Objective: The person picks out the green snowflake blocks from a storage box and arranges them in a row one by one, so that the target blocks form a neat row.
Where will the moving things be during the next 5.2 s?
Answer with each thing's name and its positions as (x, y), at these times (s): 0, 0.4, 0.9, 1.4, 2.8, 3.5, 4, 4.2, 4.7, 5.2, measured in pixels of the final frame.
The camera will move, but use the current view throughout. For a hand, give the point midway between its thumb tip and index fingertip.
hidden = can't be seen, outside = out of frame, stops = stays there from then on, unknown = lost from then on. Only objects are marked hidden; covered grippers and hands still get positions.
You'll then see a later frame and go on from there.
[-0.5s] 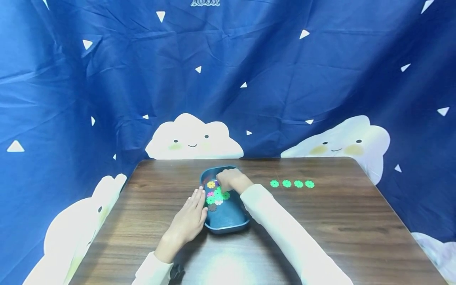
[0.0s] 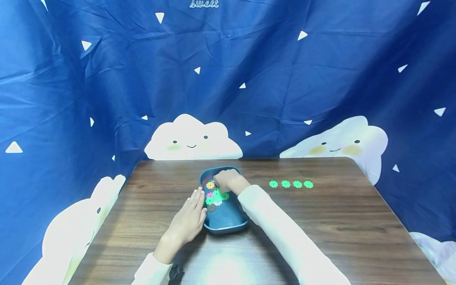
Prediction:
green snowflake block: (217, 191) (217, 188) (219, 181) (228, 176) (290, 168) (317, 174) (322, 179) (322, 181) (319, 184) (318, 184)
right hand: (225, 188) (225, 187) (225, 181) (232, 178) (295, 169) (322, 174) (328, 180) (327, 182) (324, 184) (322, 183)

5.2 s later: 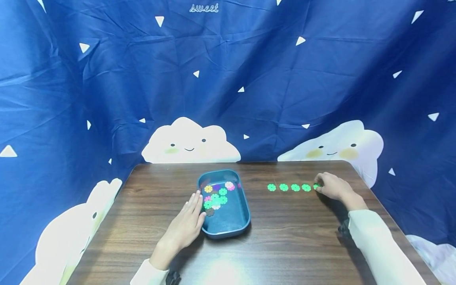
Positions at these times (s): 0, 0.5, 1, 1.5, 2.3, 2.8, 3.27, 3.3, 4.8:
green snowflake block: (208, 204) (208, 204) (208, 204) (208, 204) (208, 204) (207, 204) (206, 203) (206, 203) (223, 190)
right hand: (320, 186) (293, 177) (259, 178) (230, 182) (212, 199) (213, 202) (213, 203) (213, 203) (228, 190)

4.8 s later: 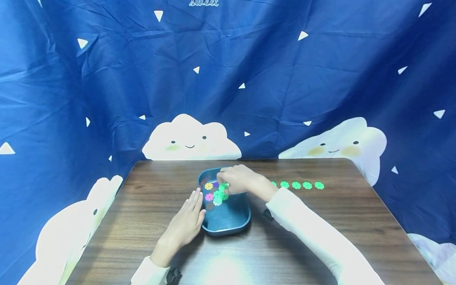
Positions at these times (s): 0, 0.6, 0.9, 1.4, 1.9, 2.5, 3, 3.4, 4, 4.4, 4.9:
green snowflake block: (223, 188) (250, 185) (261, 186) (273, 188) (276, 195) (274, 198) stops
right hand: (228, 188) (256, 185) (267, 185) (278, 189) (280, 196) (279, 199) (280, 200) (274, 193) (232, 187) (222, 189) (219, 193)

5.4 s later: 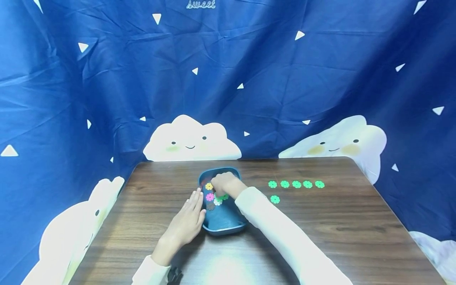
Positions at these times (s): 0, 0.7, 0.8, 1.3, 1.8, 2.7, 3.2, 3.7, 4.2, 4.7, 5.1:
green snowflake block: (218, 198) (217, 195) (217, 195) (216, 191) (227, 182) (265, 181) (281, 187) (289, 196) (286, 199) stops
right hand: (222, 193) (222, 193) (221, 194) (222, 188) (232, 183) (268, 181) (285, 187) (292, 196) (290, 199) (293, 199) (284, 195)

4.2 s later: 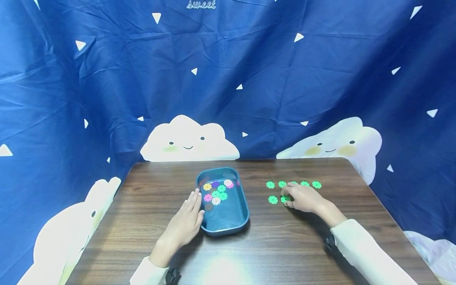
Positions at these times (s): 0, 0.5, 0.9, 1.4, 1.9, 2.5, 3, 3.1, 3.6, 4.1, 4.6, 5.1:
green snowflake block: (215, 194) (215, 194) (215, 194) (215, 194) (215, 194) (215, 194) (214, 194) (214, 194) (213, 194) (214, 190) (223, 182) (240, 177)
right hand: (289, 200) (291, 199) (282, 195) (249, 187) (226, 189) (220, 192) (220, 195) (220, 195) (216, 191) (218, 189) (228, 183) (244, 178)

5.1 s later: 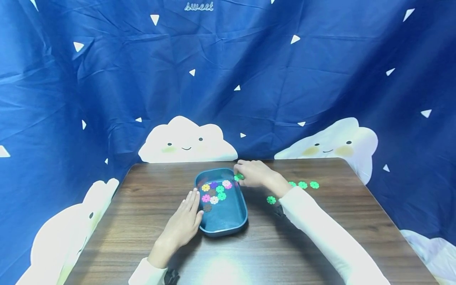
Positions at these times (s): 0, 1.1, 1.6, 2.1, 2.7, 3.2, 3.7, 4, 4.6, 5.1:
green snowflake block: (238, 177) (287, 186) (298, 193) (297, 199) stops
left hand: (206, 202) (206, 193) stops
right hand: (242, 178) (286, 187) (303, 194) (303, 199) (301, 199) (282, 187) (241, 183) (228, 185) (222, 188) (223, 188)

